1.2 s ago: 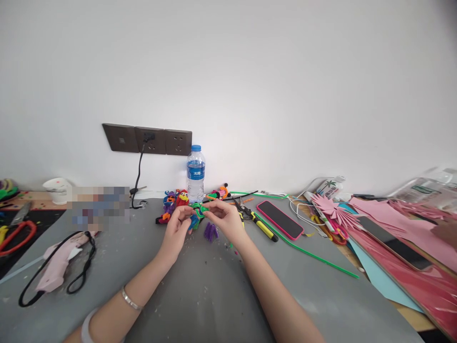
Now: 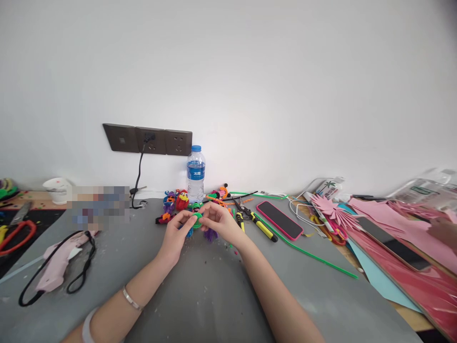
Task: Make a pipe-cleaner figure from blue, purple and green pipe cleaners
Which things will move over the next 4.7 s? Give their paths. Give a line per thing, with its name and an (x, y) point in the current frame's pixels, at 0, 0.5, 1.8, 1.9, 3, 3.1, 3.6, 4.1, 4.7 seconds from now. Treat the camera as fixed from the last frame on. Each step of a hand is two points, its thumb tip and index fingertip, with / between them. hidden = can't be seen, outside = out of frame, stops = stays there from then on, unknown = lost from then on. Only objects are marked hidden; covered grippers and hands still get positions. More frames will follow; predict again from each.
short coiled green pipe cleaner: (198, 218) (197, 218) (213, 211) (212, 214) (204, 216) (202, 216) (200, 215) (204, 211) (204, 210)
small blue cylinder: (190, 232) (190, 233) (200, 240) (200, 241) stops
left hand: (196, 216)/(195, 220) (197, 217)/(195, 223) (213, 244)/(209, 233) (212, 240)/(209, 231) (204, 225)/(200, 230) (203, 224)/(201, 226) (203, 221)/(202, 224) (201, 220)/(199, 228) (201, 219)/(196, 227)
right hand: (199, 219)/(200, 215) (199, 218)/(204, 220) (215, 211)/(214, 210) (212, 212)/(214, 212) (207, 209)/(210, 211) (206, 210)/(209, 213) (203, 212)/(206, 214) (210, 203)/(213, 208) (213, 201)/(215, 206)

